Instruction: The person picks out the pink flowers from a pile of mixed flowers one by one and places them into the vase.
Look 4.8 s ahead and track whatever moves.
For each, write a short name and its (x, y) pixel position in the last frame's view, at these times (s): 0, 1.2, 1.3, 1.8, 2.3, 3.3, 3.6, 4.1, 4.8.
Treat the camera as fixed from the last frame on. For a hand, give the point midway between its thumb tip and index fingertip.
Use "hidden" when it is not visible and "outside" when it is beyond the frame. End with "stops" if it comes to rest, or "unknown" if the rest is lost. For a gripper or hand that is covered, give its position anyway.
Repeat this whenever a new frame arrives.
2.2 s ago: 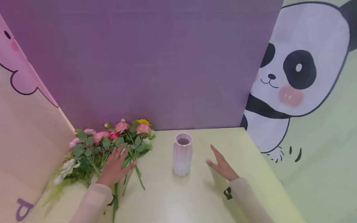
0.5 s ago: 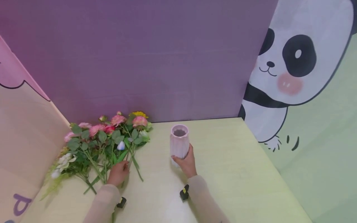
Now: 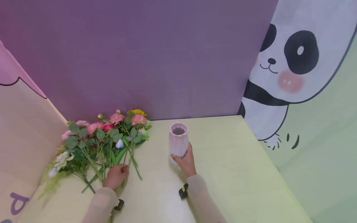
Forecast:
coral-pink flower stem with bud: (136, 128) (137, 130) (137, 130) (132, 126) (125, 124) (124, 120) (127, 118) (128, 115) (142, 113)
left hand: (129, 169) (137, 169) (137, 169) (136, 167) (134, 166) (135, 165) (136, 163) (138, 161) (150, 165)
right hand: (179, 148) (179, 149) (179, 149) (179, 149) (179, 149) (179, 149) (179, 150) (186, 149) (188, 156)

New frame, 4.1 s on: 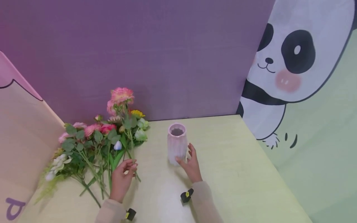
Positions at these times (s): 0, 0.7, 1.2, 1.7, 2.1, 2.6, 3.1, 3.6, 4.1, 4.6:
coral-pink flower stem with bud: (126, 116) (140, 115) (152, 113) (172, 115) (182, 116) (190, 119) (195, 120) (196, 122) (204, 123) (202, 121)
left hand: (137, 163) (149, 167) (158, 167) (168, 169) (174, 171) (177, 173) (178, 172) (179, 174) (181, 173) (177, 173)
right hand: (184, 150) (187, 157) (176, 162) (171, 161) (175, 160) (179, 157) (182, 157) stops

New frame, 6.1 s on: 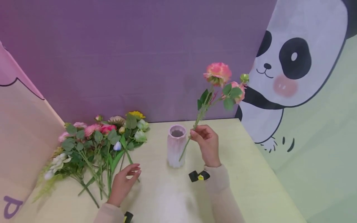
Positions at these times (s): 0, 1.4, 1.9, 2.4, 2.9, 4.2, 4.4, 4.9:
coral-pink flower stem with bud: (211, 99) (218, 82) (210, 90) (201, 95) (195, 96) (186, 98) (182, 100) (177, 100)
left hand: (141, 168) (119, 167) (118, 165) (114, 166) (114, 168) (95, 169) stops
right hand: (193, 130) (195, 109) (190, 118) (187, 123) (184, 126) stops

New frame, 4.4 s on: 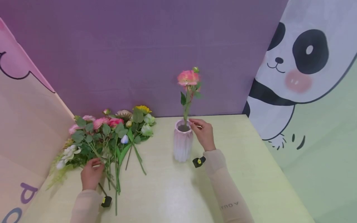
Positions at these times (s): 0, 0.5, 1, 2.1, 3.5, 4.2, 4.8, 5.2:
light pink flower stem with bud: (85, 135) (85, 135) (85, 135) (87, 133) (104, 128) (130, 126) (153, 125) (166, 124)
left hand: (102, 161) (102, 159) (101, 158) (103, 159) (121, 159) (141, 163) (155, 161) (162, 158)
right hand: (191, 122) (191, 121) (192, 120) (199, 136) (192, 153) (190, 156) (184, 156) (180, 153)

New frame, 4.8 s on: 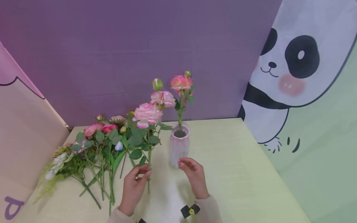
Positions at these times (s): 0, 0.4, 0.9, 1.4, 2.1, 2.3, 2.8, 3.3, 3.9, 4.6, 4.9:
light pink flower stem with bud: (149, 131) (163, 129) (181, 129) (185, 127) (190, 126) (192, 126) (201, 127) (210, 120) (215, 111) (222, 97) (223, 92)
left hand: (151, 168) (158, 165) (165, 164) (169, 164) (176, 164) (178, 164) (177, 166) (166, 166) (139, 166) (117, 167) (111, 169)
right hand: (180, 162) (177, 159) (171, 155) (169, 158) (173, 158) (175, 158) (179, 157) (187, 149) (193, 139) (197, 126) (198, 122)

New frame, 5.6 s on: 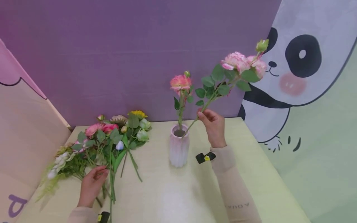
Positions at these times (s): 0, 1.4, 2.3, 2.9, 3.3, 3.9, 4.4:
light pink flower stem with bud: (225, 83) (211, 94) (220, 109) (215, 104) (207, 102) (198, 98) (198, 99)
right hand: (199, 112) (191, 121) (190, 127) (188, 125) (187, 127) (184, 127) (187, 125)

